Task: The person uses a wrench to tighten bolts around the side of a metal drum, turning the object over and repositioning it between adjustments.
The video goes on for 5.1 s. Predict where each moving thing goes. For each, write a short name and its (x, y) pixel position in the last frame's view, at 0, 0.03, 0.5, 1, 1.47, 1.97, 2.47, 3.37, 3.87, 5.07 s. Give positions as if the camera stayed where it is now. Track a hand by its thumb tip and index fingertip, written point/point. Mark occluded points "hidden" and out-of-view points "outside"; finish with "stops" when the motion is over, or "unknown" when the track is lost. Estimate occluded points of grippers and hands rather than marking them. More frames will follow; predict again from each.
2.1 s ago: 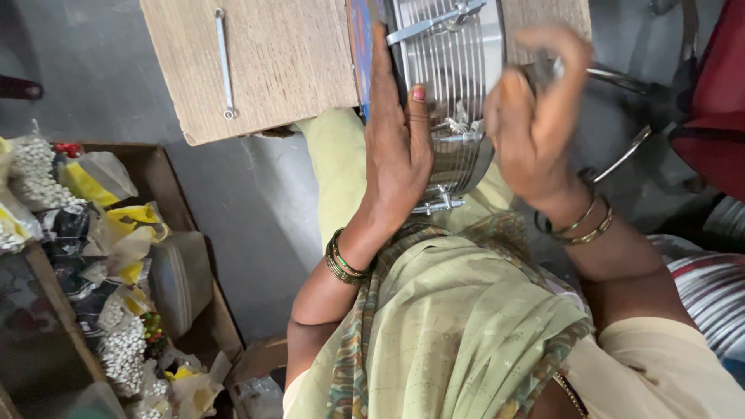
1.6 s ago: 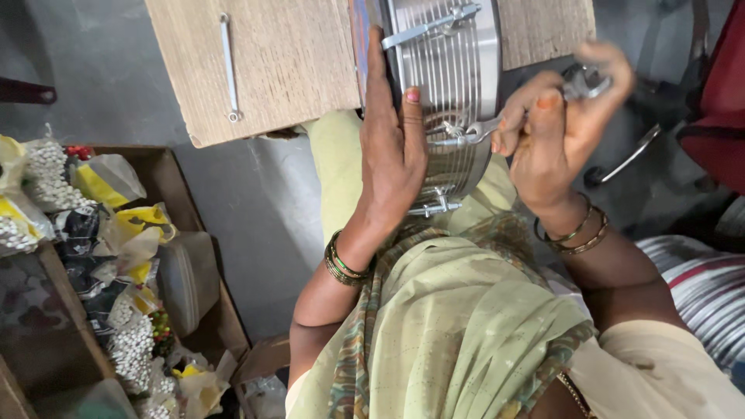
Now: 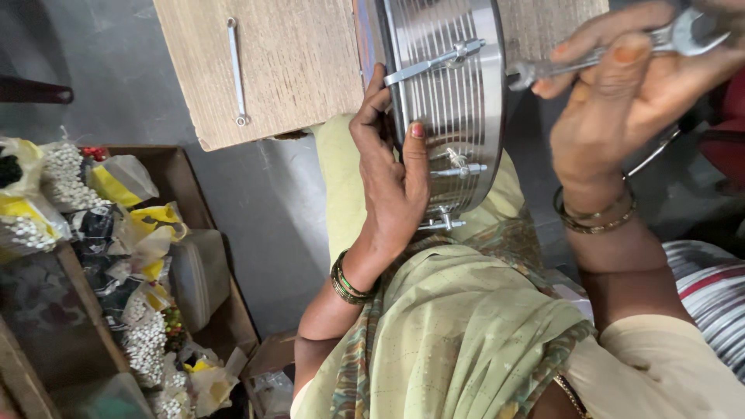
silver open-ended wrench: (611, 55) (609, 53) (506, 19) (499, 6) (530, 32) (490, 30) (507, 28) (538, 25) (524, 75) (486, 10)
left hand: (412, 126)/(387, 97) (412, 127)/(386, 96) (410, 128)/(385, 98) (412, 127)/(388, 93) (411, 128)/(388, 94) (410, 134)/(389, 99) (409, 134)/(387, 95) (398, 128)/(379, 51) (402, 137)/(386, 72) (405, 139)/(390, 80)
right hand: (620, 52)/outside (616, 55)/(700, 3) (522, 7)/(513, 20) outside/(526, 1) (537, 33)/outside (503, 4)/(500, 28) unknown

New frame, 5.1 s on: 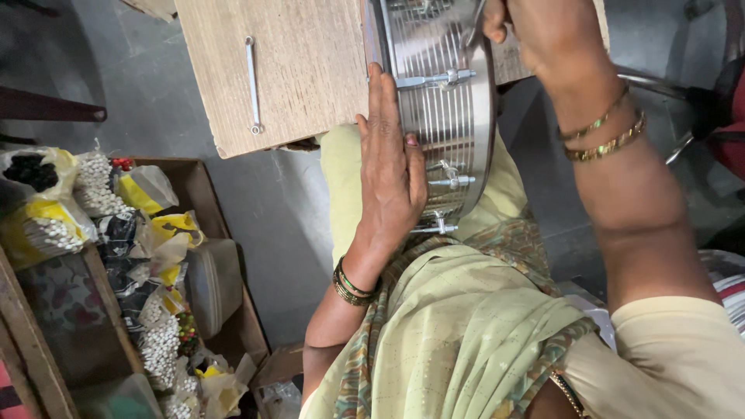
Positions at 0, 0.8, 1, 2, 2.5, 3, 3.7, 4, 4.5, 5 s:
silver open-ended wrench: (478, 16) (478, 25) (503, 64) (472, 45) (516, 77) (497, 62) (477, 46) (518, 101) (515, 66) (469, 63)
left hand: (403, 141)/(385, 84) (402, 136)/(381, 83) (403, 139)/(383, 87) (409, 142)/(388, 88) (410, 140)/(389, 86) (406, 135)/(386, 80) (417, 156)/(396, 98) (418, 160)/(396, 107) (418, 177)/(399, 126) (417, 174)/(398, 123)
right hand: outside/(489, 15) outside/(472, 10) (506, 42)/(517, 10) (475, 5)/(474, 27) (507, 58)/(536, 16) unknown

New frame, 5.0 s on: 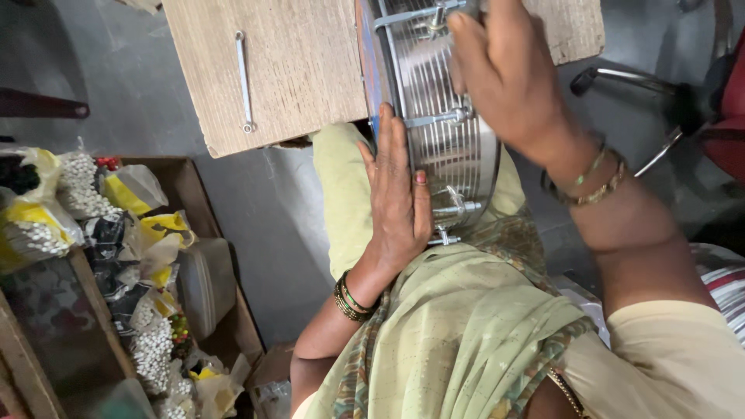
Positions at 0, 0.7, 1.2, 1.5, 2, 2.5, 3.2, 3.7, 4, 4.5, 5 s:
steel conical drum: (439, 114) (439, 113) (435, 116) (436, 115) (435, 103) (436, 99) (427, 95) (430, 98) (427, 100) stops
silver open-ended wrench: (468, 58) (494, 56) (534, 83) (507, 79) (501, 40) (478, 32) (495, 192) (480, 112) (523, 150) (501, 193) (496, 131)
left hand: (415, 170)/(395, 119) (416, 169)/(397, 115) (413, 169)/(392, 116) (413, 166)/(393, 115) (403, 129)/(383, 83) (408, 133)/(387, 88) (400, 119)/(376, 72) (403, 119)/(377, 73) (399, 119)/(376, 73) (405, 128)/(379, 83) (405, 132)/(380, 88)
right hand: (462, 28)/(467, 29) (485, 37)/(493, 31) (536, 63)/(566, 23) (498, 61)/(515, 32) (521, 4)/(508, 31) (556, 0)/(538, 20) (480, 197)/(499, 203) (475, 96)/(482, 78) (513, 136)/(531, 124) (484, 202)/(513, 206) (488, 130)/(498, 111)

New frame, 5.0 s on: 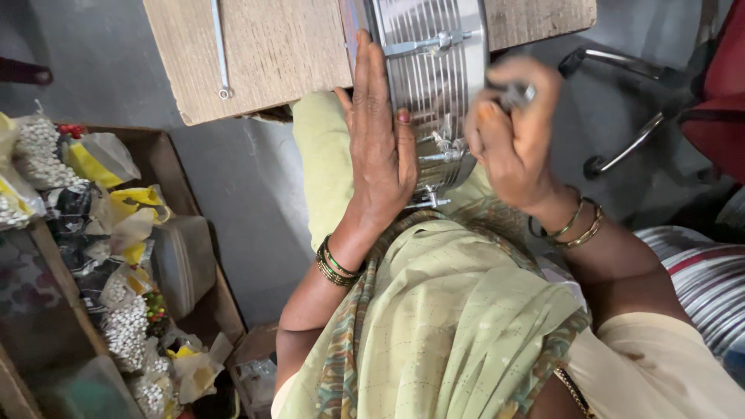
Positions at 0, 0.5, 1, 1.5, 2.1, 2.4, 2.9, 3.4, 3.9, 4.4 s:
steel conical drum: (425, 79) (425, 80) (429, 74) (425, 78) (428, 82) (427, 84) (426, 86) (427, 78) (421, 77) (413, 102)
silver open-ended wrench: (495, 111) (521, 168) (503, 169) (524, 149) (489, 131) (490, 131) (575, 102) (520, 133) (515, 58) (575, 23)
left hand: (397, 110)/(372, 59) (399, 110)/(372, 61) (404, 118)/(377, 67) (400, 119)/(375, 68) (403, 135)/(380, 86) (405, 125)/(365, 70) (404, 100)/(364, 46) (414, 115)/(371, 58) (406, 115)/(361, 59) (389, 121)/(344, 58)
right hand: (486, 110)/(498, 89) (514, 165)/(539, 152) (490, 167)/(514, 161) (510, 148)/(529, 124) (487, 126)/(493, 99) (486, 119)/(494, 95) (571, 116)/(607, 72) (501, 152)/(541, 150) (502, 53)/(527, 17) (590, 3)/outside

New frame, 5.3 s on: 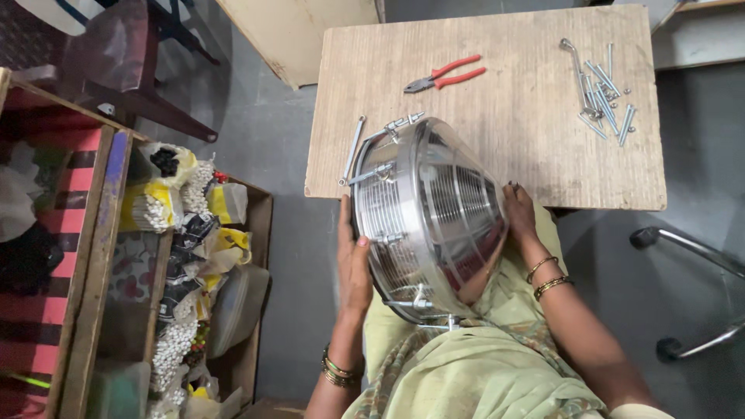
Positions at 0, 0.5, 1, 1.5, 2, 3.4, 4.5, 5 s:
steel conical drum: (426, 221) (415, 218) (450, 207) (452, 195) (444, 182) (474, 179) (488, 182) (495, 181)
silver open-ended wrench: hidden hidden hidden hidden (591, 194) (518, 186) (522, 198) (553, 198)
left hand: (365, 236)/(344, 197) (345, 217)/(341, 194) (396, 252)/(376, 216) (403, 236)/(378, 197) (411, 194)/(382, 164) (456, 178)/(435, 144) (472, 185)/(456, 149) (476, 178)/(461, 143)
right hand: (503, 177)/(497, 186) (493, 183)/(482, 187) (494, 162)/(483, 165) (506, 161)/(500, 164) (608, 183)/(600, 179) (521, 162)/(529, 156) (519, 175)/(523, 166) (557, 187)/(565, 180)

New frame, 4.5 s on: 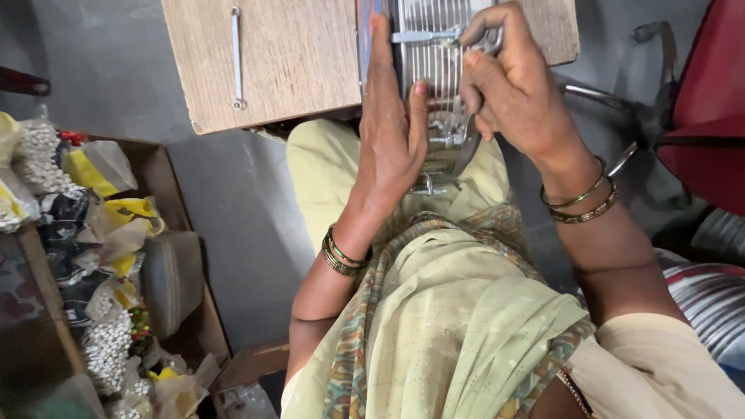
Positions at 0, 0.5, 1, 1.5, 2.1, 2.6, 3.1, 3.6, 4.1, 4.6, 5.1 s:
steel conical drum: (432, 72) (441, 68) (434, 65) (423, 73) (421, 76) (415, 93) (423, 90) stops
silver open-ended wrench: (478, 84) (518, 74) (502, 142) (536, 98) (475, 109) (523, 123) (470, 70) (509, 159) (502, 56) (479, 80) (500, 151)
left hand: (411, 81)/(379, 31) (415, 70)/(385, 19) (406, 77)/(368, 29) (397, 89)/(363, 42) (396, 96)/(356, 51) (393, 145)/(355, 99) (411, 168)/(375, 125) (413, 172)/(374, 129) (410, 166)/(369, 122) stops
right hand: (470, 52)/(472, 37) (523, 58)/(530, 45) (492, 126)/(506, 119) (526, 83)/(538, 64) (475, 96)/(476, 86) (516, 135)/(542, 124) (470, 52)/(466, 32) (503, 154)/(526, 152) (502, 40)/(512, 5) (469, 57)/(466, 35) (505, 137)/(523, 115)

